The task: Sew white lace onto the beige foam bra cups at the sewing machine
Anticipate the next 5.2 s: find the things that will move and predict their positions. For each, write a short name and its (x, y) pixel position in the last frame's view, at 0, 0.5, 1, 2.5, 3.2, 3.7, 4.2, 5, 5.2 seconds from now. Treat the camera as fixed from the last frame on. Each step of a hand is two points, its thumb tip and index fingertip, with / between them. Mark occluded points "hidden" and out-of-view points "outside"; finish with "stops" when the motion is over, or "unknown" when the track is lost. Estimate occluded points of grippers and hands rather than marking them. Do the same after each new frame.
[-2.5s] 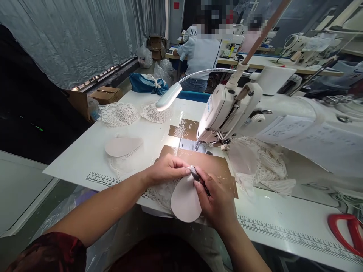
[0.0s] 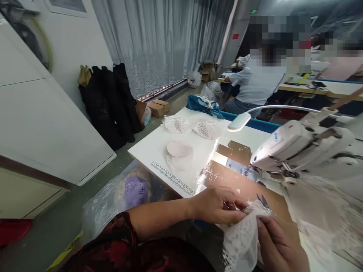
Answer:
beige foam bra cup with lace and mesh: (243, 238) (234, 228) (255, 245) (222, 213) (218, 213) (220, 218) (221, 222) (222, 226) (218, 221)
black thread snips: (264, 204) (260, 202) hidden (267, 213) stops
scissors with red and yellow handles: outside outside outside hidden hidden (291, 260) (277, 249) (284, 254) outside
left hand: (248, 220)/(249, 213) (231, 208)/(224, 212) (249, 217)/(250, 194) (247, 192)/(226, 194) (250, 195)/(234, 198) (252, 203)/(238, 207) (257, 208)/(235, 209) (257, 213)/(243, 214) (246, 200)/(234, 206)
right hand: (253, 219)/(244, 215) (249, 211)/(245, 207) unknown

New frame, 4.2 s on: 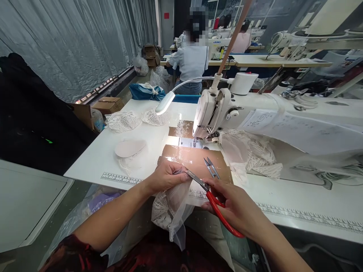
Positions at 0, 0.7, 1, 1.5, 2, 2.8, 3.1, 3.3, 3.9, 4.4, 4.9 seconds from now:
beige foam bra cup with lace and mesh: (172, 202) (174, 205) (171, 202) (157, 204) (153, 202) (108, 212) (110, 210) (106, 211) (100, 199) (97, 207) (96, 204)
beige foam bra cup with lace and mesh: (130, 150) (130, 150) (130, 150) (130, 150) (130, 150) (127, 149) (127, 149) (128, 148) (138, 155) (129, 173) (130, 171)
scissors with red and yellow handles: (213, 199) (218, 199) (270, 203) hidden hidden hidden hidden hidden hidden hidden hidden
left hand: (194, 176)/(183, 183) (195, 180)/(189, 184) (188, 172)/(184, 180) (174, 171)/(168, 181) (167, 169)/(162, 179) (117, 184)/(123, 188) (117, 184)/(124, 188) (113, 183)/(121, 187) (107, 173)/(115, 175) (111, 177)/(122, 167) (110, 164)/(112, 177)
right hand: (204, 202)/(199, 182) (206, 196)/(203, 185) (249, 198)/(252, 184) unknown

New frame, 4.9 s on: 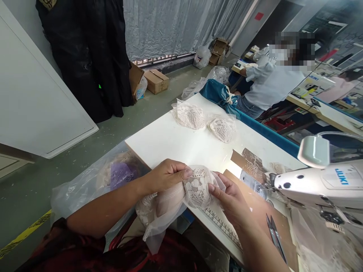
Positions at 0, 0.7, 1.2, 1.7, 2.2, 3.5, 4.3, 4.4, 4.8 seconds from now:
beige foam bra cup with lace and mesh: (164, 208) (162, 192) (158, 189) (169, 205) (168, 200) (183, 140) stops
beige foam bra cup with lace and mesh: (200, 186) (199, 170) (200, 167) (209, 169) (216, 165) outside outside outside outside
left hand: (194, 172)/(185, 184) (183, 149)/(185, 155) (182, 148)/(183, 151) (201, 166)/(190, 183) (192, 160)/(195, 165) (217, 227)/(218, 224) outside outside outside
right hand: (210, 184)/(202, 173) (246, 176)/(217, 188) (238, 187)/(222, 190) (223, 178)/(217, 176) (238, 174)/(233, 176) outside outside outside outside

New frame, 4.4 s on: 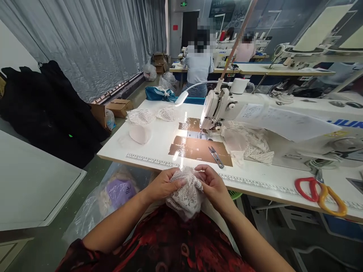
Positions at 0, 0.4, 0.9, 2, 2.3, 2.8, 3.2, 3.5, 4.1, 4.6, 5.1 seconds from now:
beige foam bra cup with lace and mesh: (186, 193) (198, 174) (199, 166) (198, 155) (196, 161) (187, 160) (188, 160) (190, 159) (187, 128) (190, 136) (188, 133)
left hand: (187, 182)/(188, 182) (200, 171)/(196, 172) (201, 155)/(199, 159) (185, 155)/(190, 157) (182, 157)/(188, 158) (172, 155)/(174, 146) (192, 148)/(191, 155) (194, 145)/(191, 151) (186, 129)/(185, 134) (202, 144)/(199, 149) (200, 138)/(202, 138)
right hand: (194, 181)/(195, 173) (204, 166)/(202, 171) (203, 155)/(203, 160) unknown

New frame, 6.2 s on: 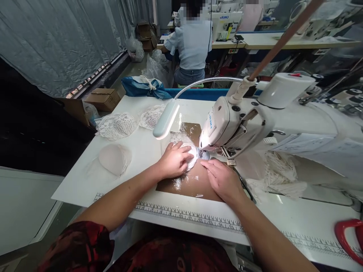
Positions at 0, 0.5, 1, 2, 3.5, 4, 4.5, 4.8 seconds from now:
beige foam bra cup with lace and mesh: (183, 153) (192, 191) (190, 185) (188, 174) (184, 171) stops
left hand: (185, 163)/(193, 160) (195, 180)/(200, 172) (193, 171)/(201, 161) (190, 169)/(190, 171) (190, 178)/(201, 175) (192, 179)/(203, 174) (191, 177)/(198, 170) (189, 179)/(200, 167)
right hand: (211, 169)/(200, 162) (211, 174)/(200, 166) (210, 170)/(201, 162) (214, 178)/(203, 175) (218, 181)/(207, 179) (215, 182)/(205, 181) stops

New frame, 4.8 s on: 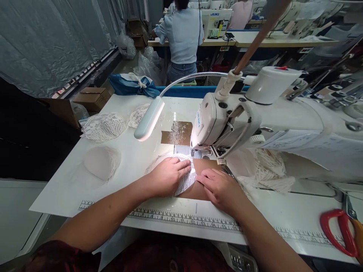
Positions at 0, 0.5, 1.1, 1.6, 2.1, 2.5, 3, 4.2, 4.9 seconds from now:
beige foam bra cup with lace and mesh: (177, 172) (175, 162) (172, 152) (173, 146) (172, 172) (174, 172) (175, 171) (176, 174) (175, 171)
left hand: (181, 179)/(192, 167) (179, 166)/(191, 157) (181, 163)/(192, 160) (180, 156)/(191, 152) unknown
right hand: (207, 182)/(198, 183) (203, 173)/(195, 172) (202, 169)/(193, 164) (203, 168)/(192, 159) (199, 169)/(192, 163) (198, 170)/(191, 165) (196, 174)/(191, 173) (201, 171)/(192, 166) (199, 174)/(192, 171)

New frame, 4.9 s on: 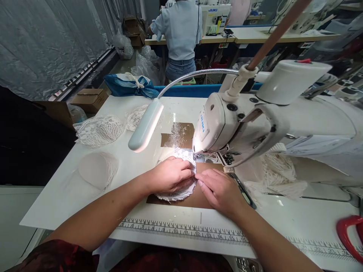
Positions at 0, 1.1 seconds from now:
left hand: (191, 180)/(191, 177) (189, 174)/(194, 165)
right hand: (203, 181)/(195, 177) (203, 173)/(194, 164)

